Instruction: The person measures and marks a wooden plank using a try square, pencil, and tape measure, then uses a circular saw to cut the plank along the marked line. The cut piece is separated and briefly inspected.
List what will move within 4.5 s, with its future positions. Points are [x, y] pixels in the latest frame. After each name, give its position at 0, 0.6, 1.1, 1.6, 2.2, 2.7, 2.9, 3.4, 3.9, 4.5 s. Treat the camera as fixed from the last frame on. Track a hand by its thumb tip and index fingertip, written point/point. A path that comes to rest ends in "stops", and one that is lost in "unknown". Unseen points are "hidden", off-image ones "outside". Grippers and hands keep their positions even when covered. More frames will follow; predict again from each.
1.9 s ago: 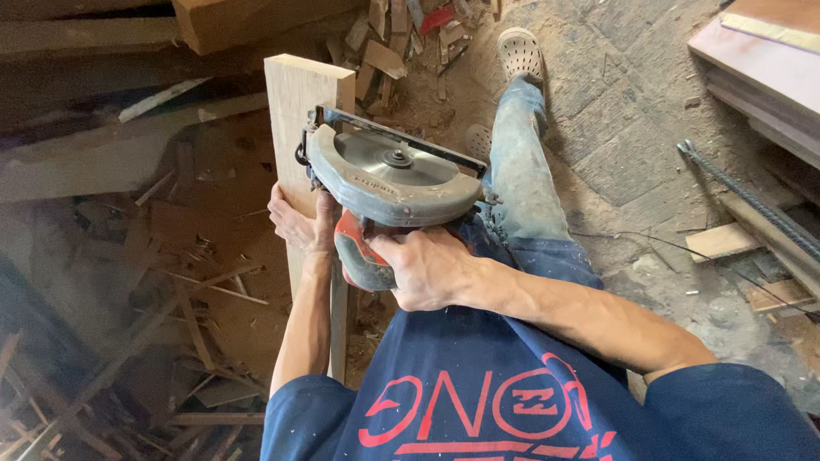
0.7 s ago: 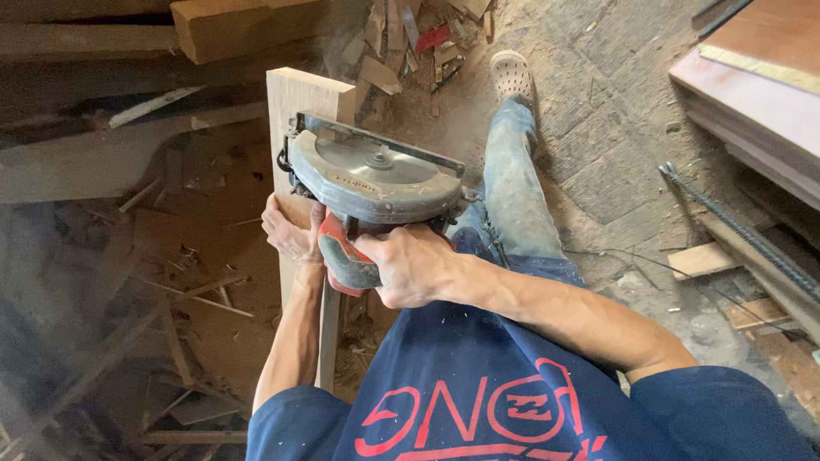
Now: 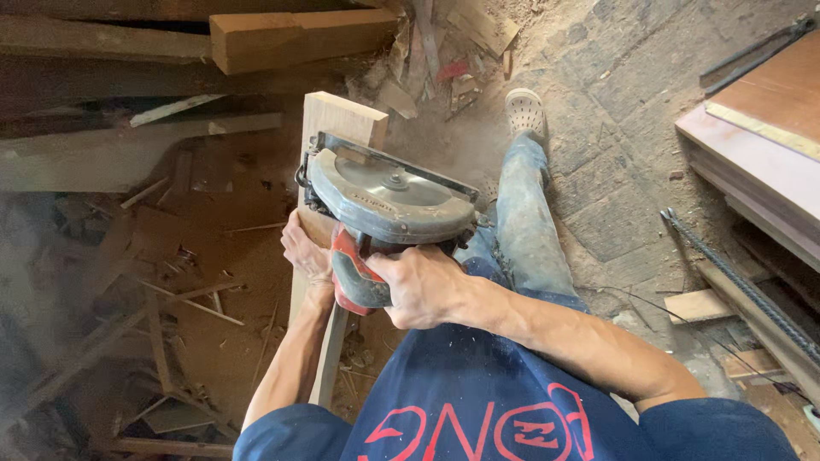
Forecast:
red and grey circular saw: [383, 216] [372, 200] [358, 207] [354, 207] [338, 208] [341, 204] [337, 194] [332, 180] [334, 171] [334, 172]
long pale wooden plank: [315, 230] [295, 258] [248, 324] [261, 336] [265, 348] [319, 299] [325, 292] [331, 292] [339, 293] [342, 297]
left hand: [344, 222]/[294, 210] [316, 190]/[290, 180] [312, 174]/[301, 170] [310, 176]/[305, 170] [310, 184]/[306, 182] [304, 183]/[312, 191] [299, 180]/[308, 186] [296, 176]/[307, 185] [309, 180]/[321, 190] [311, 182]/[324, 194]
right hand: [389, 305]/[377, 275] [378, 284]/[363, 246] [372, 268]/[364, 240] [370, 261]/[363, 236] [360, 262]/[348, 231] [357, 257]/[341, 223] [357, 255]/[340, 222] [354, 250]/[342, 220] stops

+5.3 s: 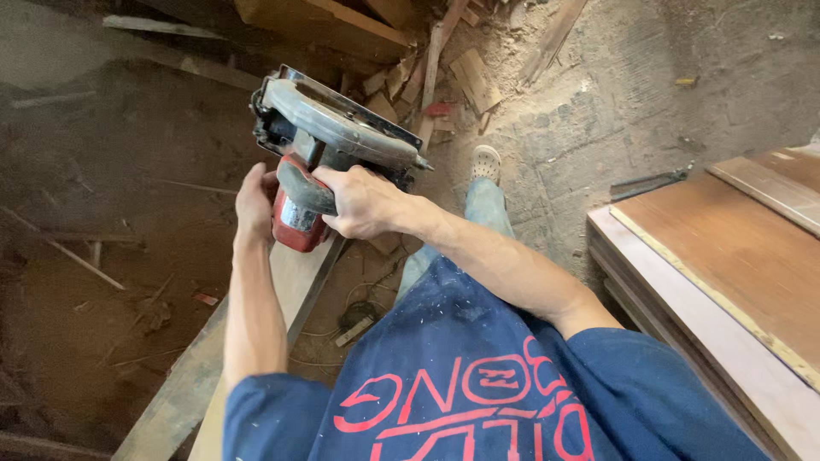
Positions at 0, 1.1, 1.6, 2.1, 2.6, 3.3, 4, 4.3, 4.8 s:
red and grey circular saw: [327, 146] [470, 186] [491, 178] [557, 165] [601, 22] [573, 13] hidden hidden hidden
long pale wooden plank: [292, 279] [252, 296] [253, 333] [274, 314] stops
left hand: [263, 169]/[285, 166] [314, 275]/[314, 220] [323, 283]/[303, 262] [492, 257]/[501, 253] [574, 183]/[571, 176] [535, 167]/[543, 160] [480, 407]/[486, 400] outside outside
right hand: [324, 220]/[310, 184] [465, 221]/[466, 197] [482, 206]/[485, 176] [531, 192]/[533, 173] [575, 88]/[575, 90] [555, 157]/[545, 143] [466, 317]/[456, 306] [406, 404]/[402, 391] [360, 385]/[362, 373]

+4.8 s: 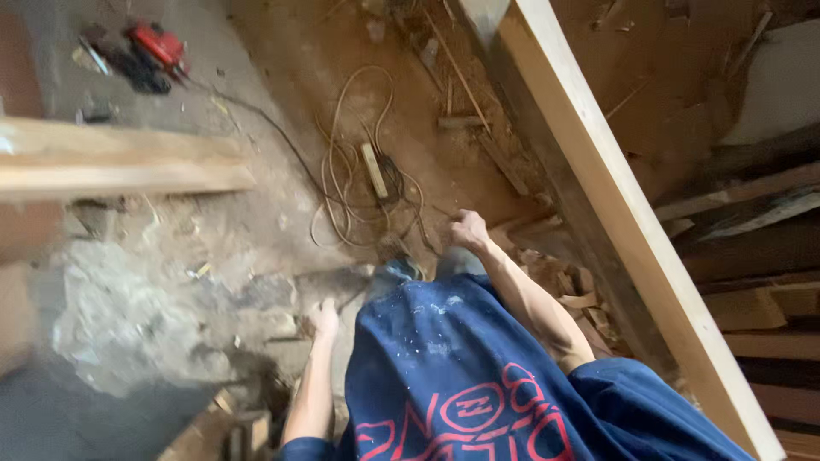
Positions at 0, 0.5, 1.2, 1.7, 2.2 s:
black and yellow tape measure: hidden outside outside [399, 43] hidden
left hand: [331, 294]/[328, 302] [367, 170]/[369, 181] [342, 61]/[341, 75] [328, 29]/[328, 44] [340, 84]/[338, 92]
right hand: [453, 228]/[452, 220] [453, 106]/[451, 101] outside [394, 60]/[416, 47] [402, 81]/[404, 56]

